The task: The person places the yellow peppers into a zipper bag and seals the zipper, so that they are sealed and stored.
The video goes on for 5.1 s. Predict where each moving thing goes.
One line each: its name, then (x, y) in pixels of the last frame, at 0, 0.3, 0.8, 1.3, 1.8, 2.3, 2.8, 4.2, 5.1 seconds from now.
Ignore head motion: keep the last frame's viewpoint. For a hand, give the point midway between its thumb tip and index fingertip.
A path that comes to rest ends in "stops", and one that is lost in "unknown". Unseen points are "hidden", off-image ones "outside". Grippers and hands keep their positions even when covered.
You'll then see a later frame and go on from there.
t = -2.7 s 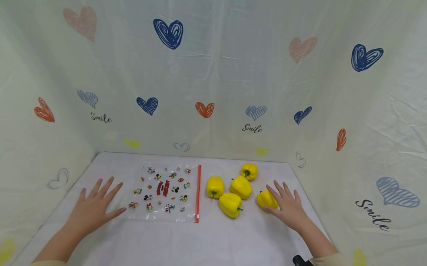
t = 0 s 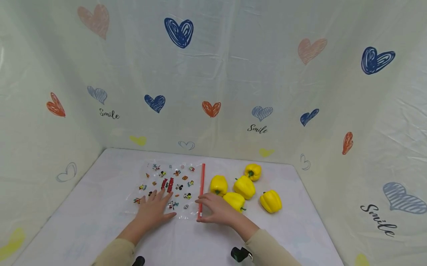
clear zipper bag with red zip: (169, 188) (169, 188) (168, 190) (165, 194) (162, 197) stops
left hand: (170, 206) (169, 207) (164, 211) (154, 216) (146, 219) (142, 219) (138, 215) (153, 221) (161, 231)

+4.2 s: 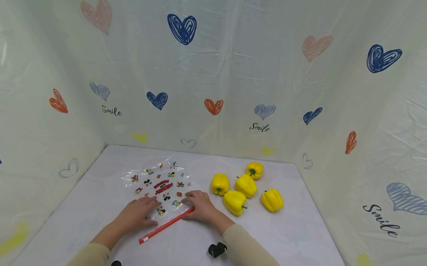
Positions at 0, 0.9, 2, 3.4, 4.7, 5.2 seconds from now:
left hand: (155, 218) (162, 228) (162, 226) (161, 222) (159, 216) (161, 215)
right hand: (177, 212) (177, 215) (176, 207) (174, 212) (178, 204) (179, 195)

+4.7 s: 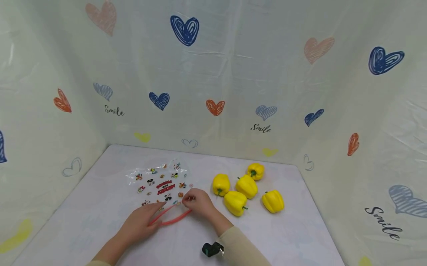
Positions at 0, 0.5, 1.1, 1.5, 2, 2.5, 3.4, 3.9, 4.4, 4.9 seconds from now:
clear zipper bag with red zip: (165, 192) (166, 190) (168, 188) (171, 185) (174, 183) stops
left hand: (160, 216) (162, 214) (164, 210) (165, 206) (167, 202) (168, 199) stops
right hand: (179, 204) (180, 195) (180, 189) (184, 185) (202, 183) (222, 189) (238, 201) stops

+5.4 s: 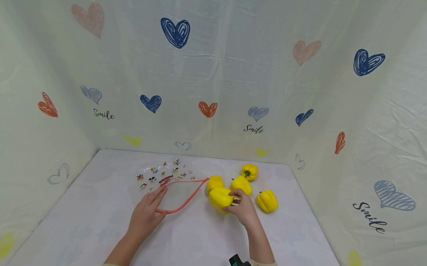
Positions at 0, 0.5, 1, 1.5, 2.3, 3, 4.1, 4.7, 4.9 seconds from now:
yellow bell pepper: (222, 200) (207, 201) (195, 202) (190, 202) (186, 206) (182, 205) (179, 197) (177, 193) (177, 192)
left hand: (163, 203) (165, 205) (168, 206) (169, 207) (168, 210) stops
right hand: (224, 204) (209, 204) (199, 204) (192, 202) (185, 203) (180, 205) (174, 197) (173, 191) (172, 190)

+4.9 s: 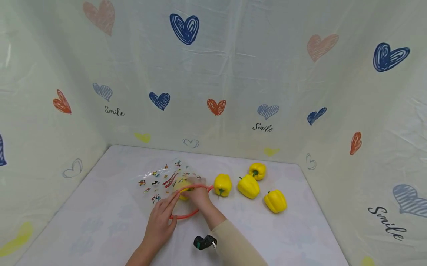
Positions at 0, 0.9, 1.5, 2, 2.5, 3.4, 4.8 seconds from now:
clear zipper bag with red zip: (171, 186) (170, 186) (175, 183) (178, 184) stops
yellow bell pepper: (184, 189) (185, 185) (186, 182) (190, 182) stops
left hand: (175, 208) (173, 208) (173, 204) stops

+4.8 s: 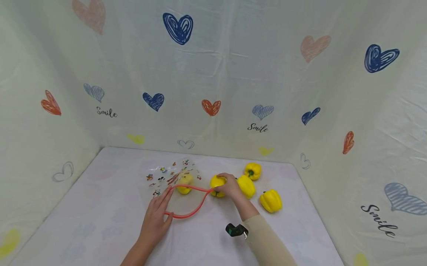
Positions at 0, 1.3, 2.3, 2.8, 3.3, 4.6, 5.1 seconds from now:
yellow bell pepper: (218, 185) (223, 184) (223, 201) (217, 208) (202, 212) (191, 205) (186, 203)
right hand: (213, 184) (218, 182) (217, 200) (211, 207) (196, 210) (184, 202) (179, 201)

